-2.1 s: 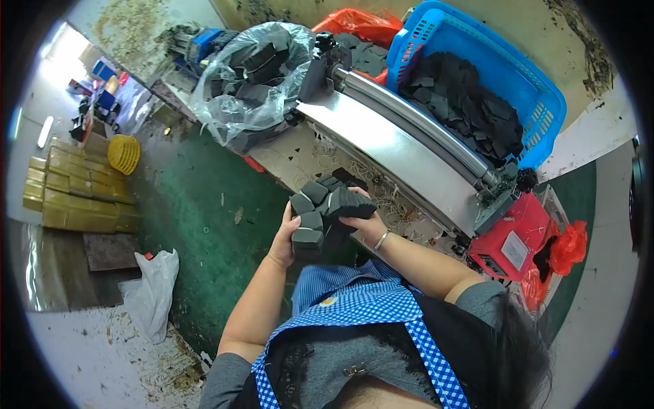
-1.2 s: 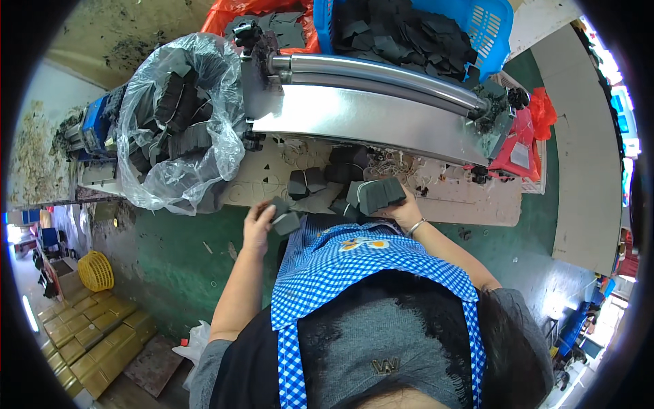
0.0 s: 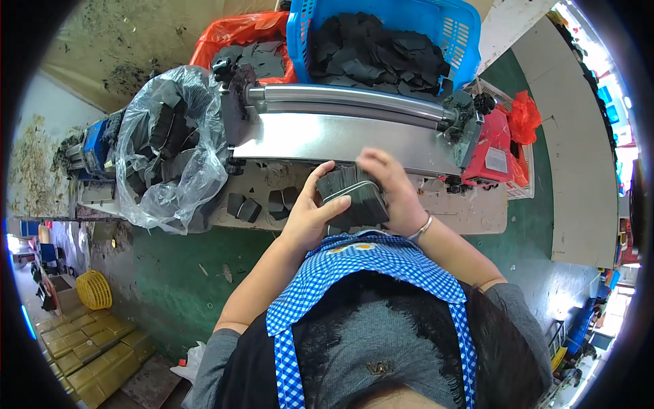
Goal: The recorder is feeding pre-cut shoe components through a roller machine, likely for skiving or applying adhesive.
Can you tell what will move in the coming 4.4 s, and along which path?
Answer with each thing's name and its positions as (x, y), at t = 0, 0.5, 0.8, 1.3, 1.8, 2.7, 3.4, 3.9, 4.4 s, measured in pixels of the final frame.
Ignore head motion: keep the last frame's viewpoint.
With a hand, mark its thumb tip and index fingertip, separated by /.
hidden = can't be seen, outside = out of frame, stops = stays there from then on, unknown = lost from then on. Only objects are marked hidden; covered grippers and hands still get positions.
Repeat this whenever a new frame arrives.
thick stack of black shoe pieces: (352, 198) (347, 181) (346, 186) (352, 180) (372, 191) (421, 196) (406, 186) (404, 174) (409, 163)
left hand: (348, 199)/(334, 165) (346, 197)/(327, 162) (344, 200)/(326, 168) (339, 197)/(329, 160) (318, 194)/(341, 182) (358, 209)/(350, 194) (366, 196)/(360, 184) (369, 208)/(363, 192) (359, 198)/(351, 179)
right hand: (369, 195)/(363, 163) (363, 206)/(362, 154) (355, 205)/(358, 160) (371, 196)/(373, 158) (409, 188)/(381, 169) (438, 204)/(423, 190) (423, 189)/(409, 178) (421, 175)/(407, 164) (424, 169)/(414, 158)

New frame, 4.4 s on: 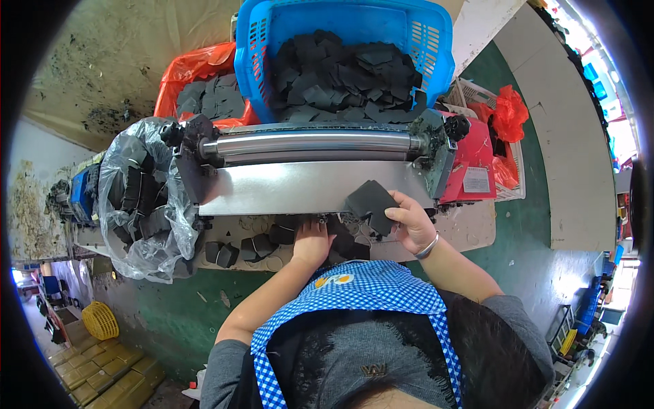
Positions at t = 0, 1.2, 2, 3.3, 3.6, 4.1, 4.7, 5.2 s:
thick stack of black shoe pieces: (372, 206) (270, 282) (247, 255) (286, 268) (267, 252) (237, 236) (201, 298) (210, 293)
notched black shoe piece: hidden (299, 88) (291, 198) (325, 172) hidden hidden hidden hidden
left hand: (333, 233)/(323, 214) (266, 279)/(267, 260) (240, 277)/(278, 221) (272, 289)/(306, 255) (266, 263)/(288, 243) (244, 242)/(237, 231) (203, 295)/(200, 285) (210, 292)/(209, 283)
right hand: (388, 212)/(379, 197) (305, 90)/(313, 91) (299, 206)/(307, 210) (342, 172)/(340, 170) (342, 187)/(342, 179) (288, 244)/(291, 242) (198, 212)/(202, 220) (199, 219)/(204, 223)

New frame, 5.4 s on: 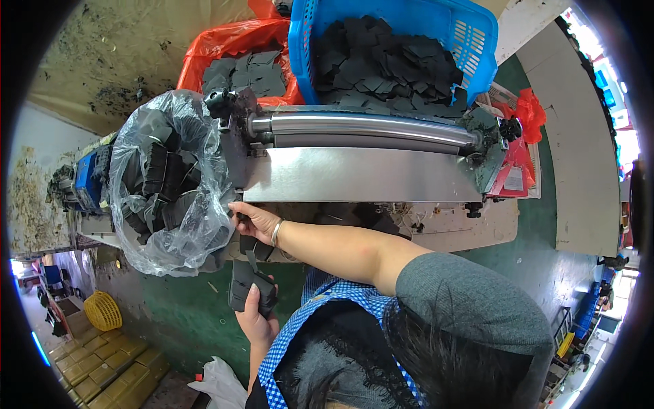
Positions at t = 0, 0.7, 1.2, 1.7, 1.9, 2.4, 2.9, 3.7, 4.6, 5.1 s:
thick stack of black shoe pieces: (252, 287) (311, 203) (346, 191) (329, 194) (341, 195) (348, 199) (344, 206) (338, 206) (326, 205) (324, 202)
notched black shoe piece: hidden (365, 185) (358, 177) (361, 165) hidden hidden hidden hidden hidden hidden
notched black shoe piece: hidden hidden hidden hidden hidden hidden hidden (356, 192) (390, 161) hidden
left hand: (254, 286)/(250, 274) (323, 202)/(323, 190) (354, 197)/(346, 183) (347, 200)/(326, 184) (358, 206)/(340, 183) (362, 205)/(360, 187) (366, 217)/(352, 195) (356, 214)/(349, 197) (338, 204)/(335, 190) (328, 199)/(326, 186)
right hand: (234, 204)/(234, 212) (379, 187)/(378, 199) (372, 195)/(371, 191) (383, 190)/(391, 188) (373, 209)/(376, 205) (378, 212)/(374, 209) (378, 216)/(372, 216) (369, 222)/(369, 221) (398, 164)/(395, 172) (384, 157)/(381, 168)

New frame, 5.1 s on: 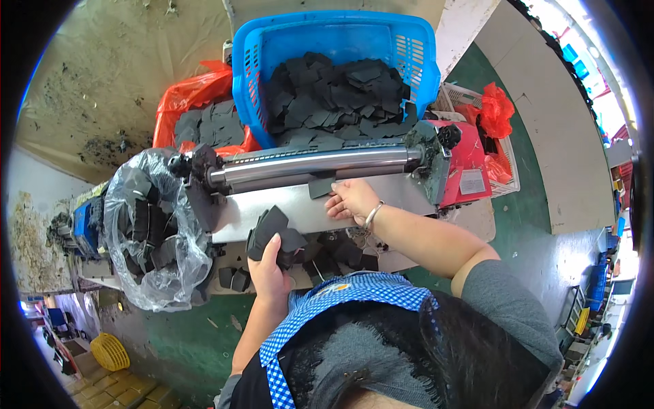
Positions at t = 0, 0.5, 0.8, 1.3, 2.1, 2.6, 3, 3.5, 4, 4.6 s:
thick stack of black shoe pieces: (274, 237) (255, 267) (252, 279) (255, 264) (302, 279) (315, 289) (314, 293) (314, 294) (277, 261) (278, 254)
notched black shoe piece: (322, 186) (316, 142) (316, 142) (316, 142) (316, 142) (316, 142) (316, 142) hidden hidden hidden
notched black shoe piece: hidden hidden hidden hidden (370, 214) (355, 238) (356, 247) (356, 246) (335, 214) hidden
left hand: (276, 235)/(276, 223) (253, 266)/(254, 257) (248, 279)/(249, 274) (257, 264)/(253, 255) (292, 299)/(326, 241) (309, 319)/(339, 250) (309, 325)/(338, 253) (311, 324)/(336, 261) (268, 264)/(282, 243) (269, 258)/(279, 243)
right hand: (330, 188)/(329, 198) (366, 75)/(368, 71) (363, 81)/(367, 76) (378, 67)/(383, 66) (405, 210)/(394, 204) (378, 221)/(374, 219) (378, 238)/(367, 230) (377, 231)/(376, 228) (350, 214)/(350, 223) (325, 192)/(329, 186)

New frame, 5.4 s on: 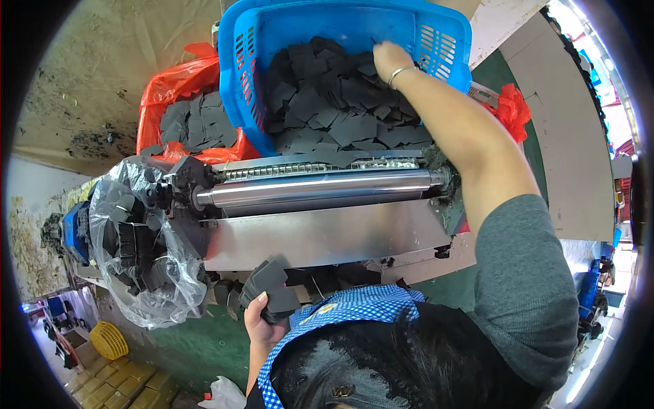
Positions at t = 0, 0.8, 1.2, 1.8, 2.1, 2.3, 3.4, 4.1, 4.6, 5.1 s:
thick stack of black shoe pieces: (269, 289) (280, 277) (293, 272) (292, 269) (272, 263) (274, 262) (279, 262) (278, 258) (278, 256) (283, 254)
notched black shoe piece: hidden hidden hidden (316, 265) (327, 242) (337, 222) (339, 138) hidden hidden hidden
left hand: (262, 296)/(270, 279) (281, 282)/(279, 262) (305, 277)/(300, 260) (309, 279)/(296, 259) (286, 264)/(284, 250) (287, 265)/(285, 254) (294, 266)/(289, 251) (291, 258)/(289, 247) stops
right hand: (383, 57)/(381, 50) (331, 242)/(330, 235) (319, 285)/(317, 267) (327, 273)/(324, 272) (339, 250)/(332, 251) (344, 237)/(340, 239) (344, 216)/(340, 220) (341, 215)/(339, 221) (329, 226)/(329, 227) (316, 249)/(316, 247)

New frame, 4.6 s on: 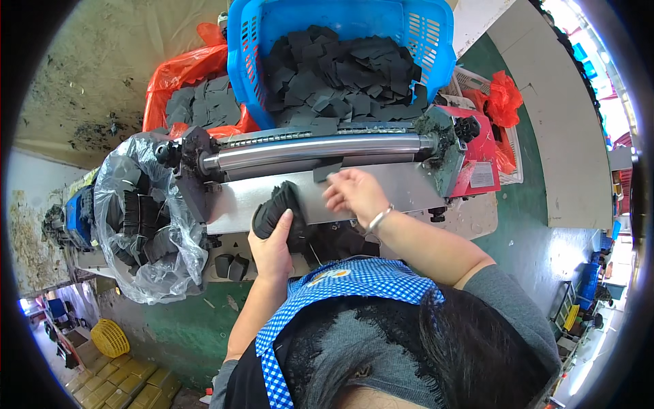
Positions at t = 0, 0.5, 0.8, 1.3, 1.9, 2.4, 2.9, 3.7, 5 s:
thick stack of black shoe pieces: (278, 215) (283, 213) (274, 214) (284, 213) (278, 210) (283, 210) (276, 216) (287, 218) (285, 202)
left hand: (291, 213)/(287, 205) (292, 212)/(285, 205) (285, 210)/(282, 204) (292, 210)/(292, 204) (284, 207)/(289, 202) (289, 208)/(288, 200) (281, 215)/(282, 203) (300, 223)/(293, 208) (298, 207)/(288, 197)
right hand: (326, 187)/(327, 190) (314, 207)/(315, 207) (328, 188)/(327, 192) (324, 197)/(324, 201) (342, 179)/(337, 186) (333, 190)/(333, 193) (357, 169)/(351, 178) (320, 218)/(315, 216) (337, 181)/(332, 191)

